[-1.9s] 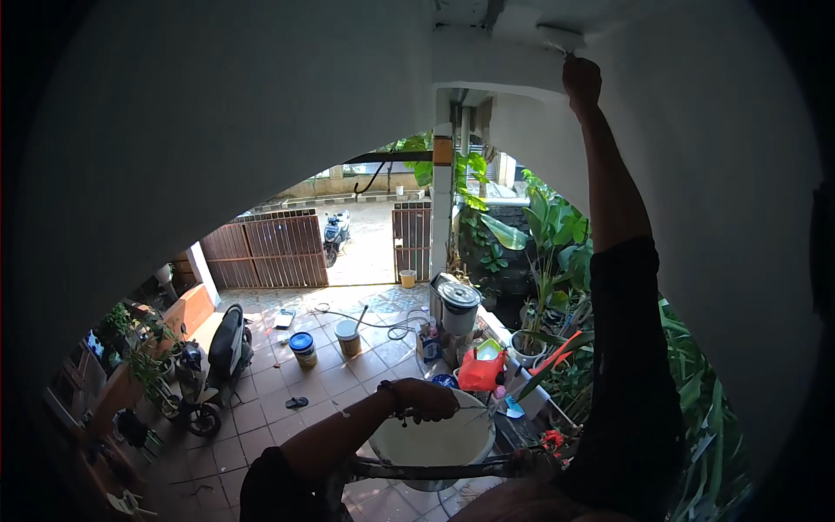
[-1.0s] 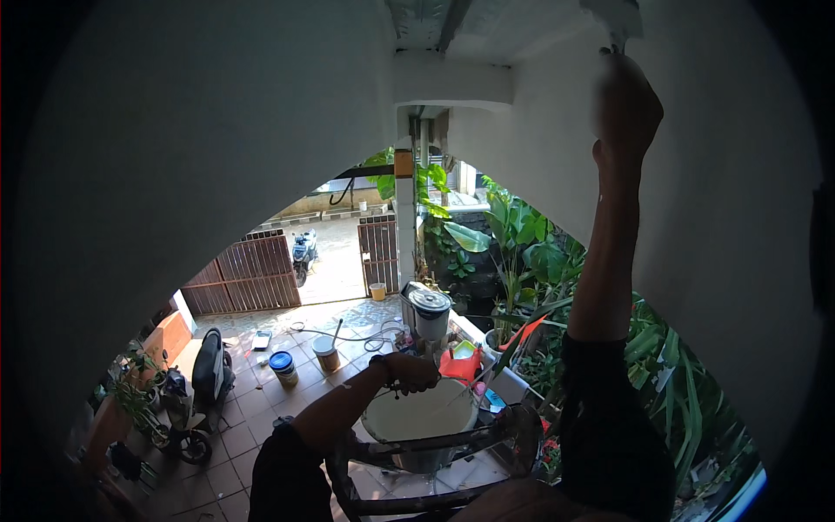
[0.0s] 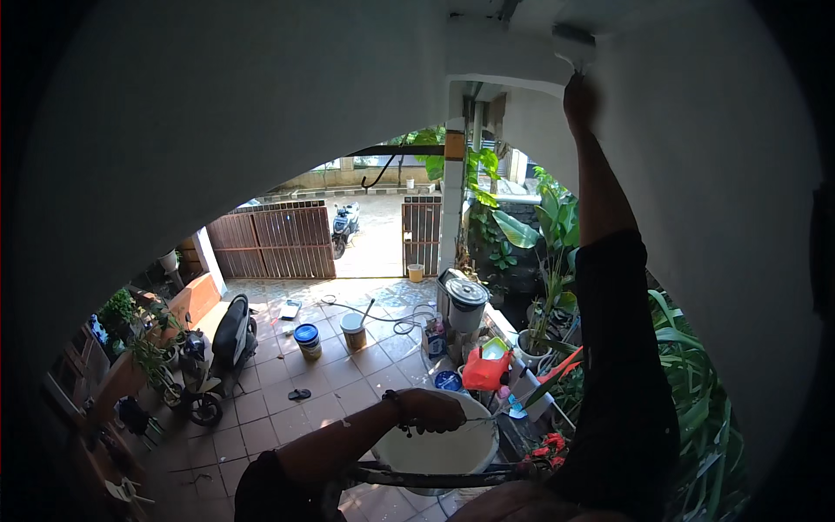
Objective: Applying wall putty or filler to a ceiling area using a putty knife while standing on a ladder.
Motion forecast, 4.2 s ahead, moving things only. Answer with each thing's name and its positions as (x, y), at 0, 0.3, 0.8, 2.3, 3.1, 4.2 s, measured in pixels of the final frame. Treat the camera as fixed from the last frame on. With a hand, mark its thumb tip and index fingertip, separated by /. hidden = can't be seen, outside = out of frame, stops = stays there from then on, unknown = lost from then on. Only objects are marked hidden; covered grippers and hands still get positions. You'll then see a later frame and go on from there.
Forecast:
wide paint-covered brush: (574, 47) (591, 42) (598, 66) hidden (564, 31) outside
right hand: (581, 75)/(581, 82) (595, 64)/(588, 73) (597, 90)/(596, 101) unknown

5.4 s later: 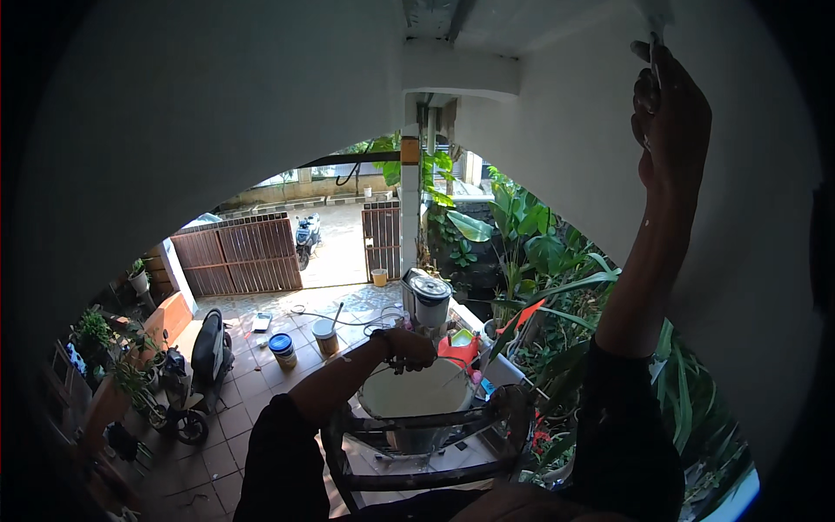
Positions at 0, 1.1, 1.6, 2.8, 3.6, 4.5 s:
left hand: (431, 361)/(423, 369) (434, 378)/(428, 388) (436, 386)/(429, 398) (437, 384)/(425, 383) (424, 384)/(420, 385) (418, 393)/(422, 392)
right hand: (653, 57)/(629, 57) (432, 364)/(432, 359) (407, 406)/(393, 396) (433, 343)/(438, 339) (435, 386)/(432, 376) (441, 393)/(430, 384)

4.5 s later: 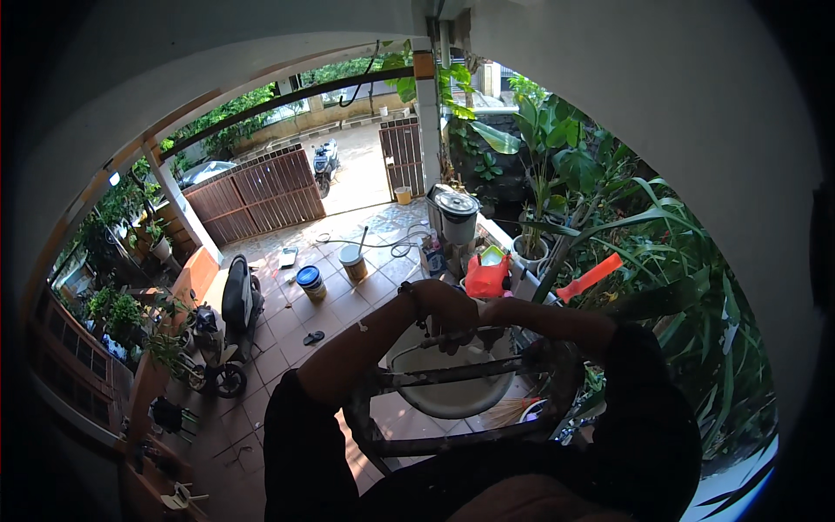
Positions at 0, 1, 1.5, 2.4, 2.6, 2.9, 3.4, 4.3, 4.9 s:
wide paint-covered brush: hidden (483, 118) outside outside outside outside outside outside outside
left hand: (451, 347)/(456, 344) (454, 344)/(458, 342) (452, 346)/(456, 342) (445, 347)/(454, 341) (464, 341)/(464, 341) (454, 338)/(456, 341) (450, 342)/(452, 343) (458, 330)/(455, 338) (456, 332)/(456, 336)
right hand: (475, 335)/(463, 323) (518, 152)/(522, 166) outside outside outside outside outside outside outside

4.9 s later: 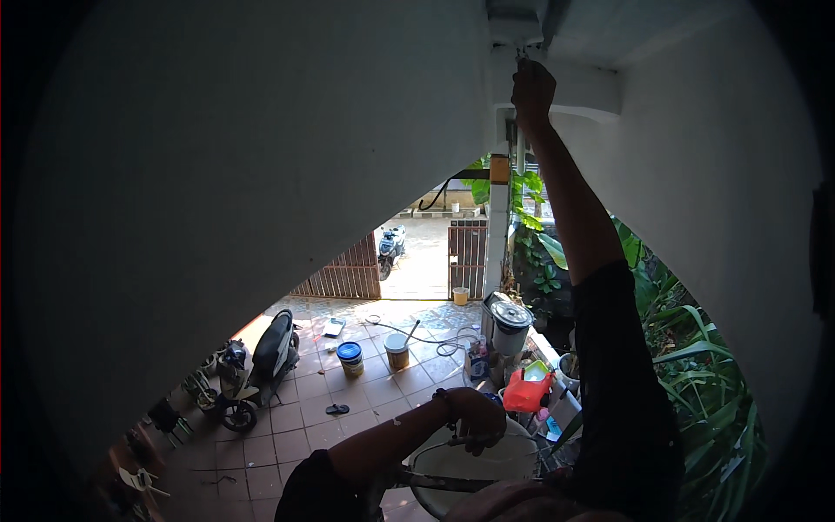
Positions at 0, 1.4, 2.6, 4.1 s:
wide paint-covered brush: (517, 30) (545, 50) (556, 40) (545, 28)
right hand: (523, 62)/(517, 73) (543, 71)/(548, 77) (556, 60)/(555, 67) (537, 52)/(528, 65)

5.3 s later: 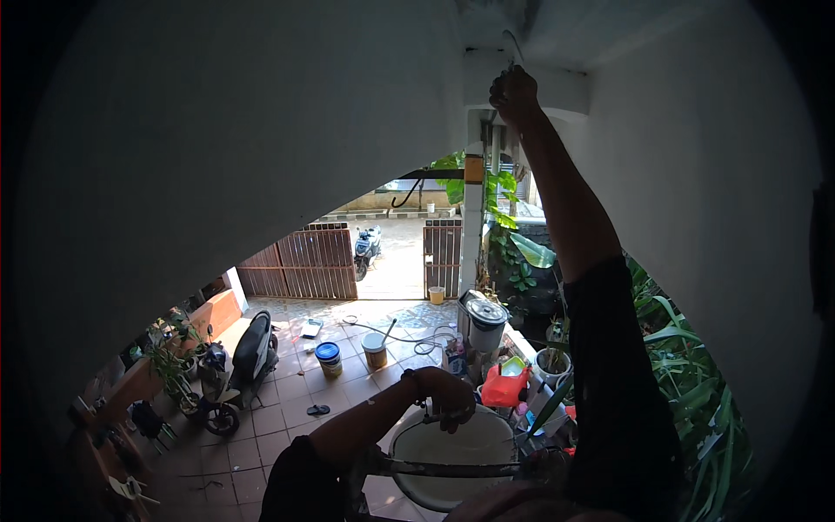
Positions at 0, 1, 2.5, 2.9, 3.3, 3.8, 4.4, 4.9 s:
wide paint-covered brush: (513, 48) (519, 40) (534, 297) (514, 310) (562, 131) outside outside outside
right hand: (507, 67)/(505, 77) (525, 59)/(529, 70) (551, 353)/(544, 360) (537, 365)/(534, 373) (576, 227)/(579, 244) outside (490, 42)/(506, 60) (506, 34)/(501, 23)

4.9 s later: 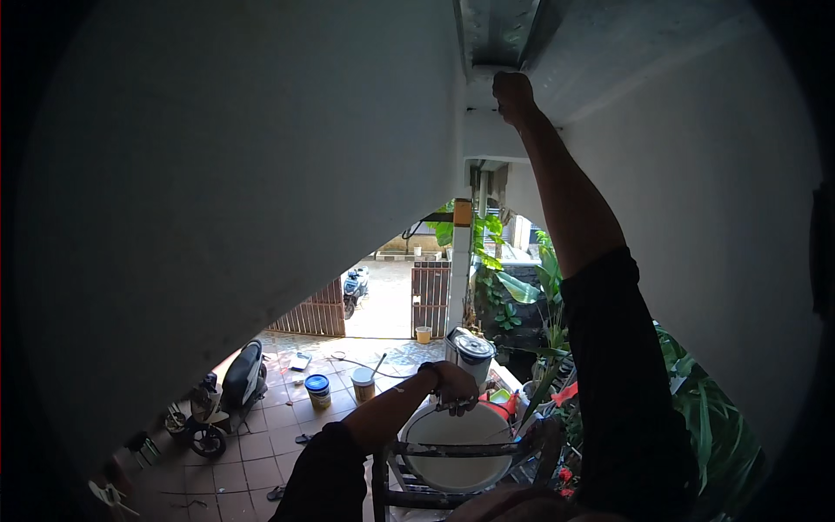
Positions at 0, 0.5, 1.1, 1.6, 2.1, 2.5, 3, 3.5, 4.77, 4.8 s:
wide paint-covered brush: (491, 74) (507, 37) (513, 40) (500, 55) (495, 79) (489, 93) (498, 135) (507, 349) (492, 407) (492, 407)
left hand: (452, 416)/(461, 410) (451, 414)/(463, 410) (455, 413)/(462, 410) (462, 412)/(463, 413) (468, 411)/(465, 418) (468, 414)/(463, 421) (468, 411)/(464, 419) (469, 410)/(465, 415) stops
right hand: (500, 105)/(497, 97) (519, 47)/(513, 55) (526, 84)/(518, 107) (503, 92)/(511, 100) (495, 114)/(502, 121) (490, 122)/(496, 131) (506, 168)/(509, 167) (530, 357)/(546, 360) (514, 403)/(530, 399) (514, 403)/(529, 398)

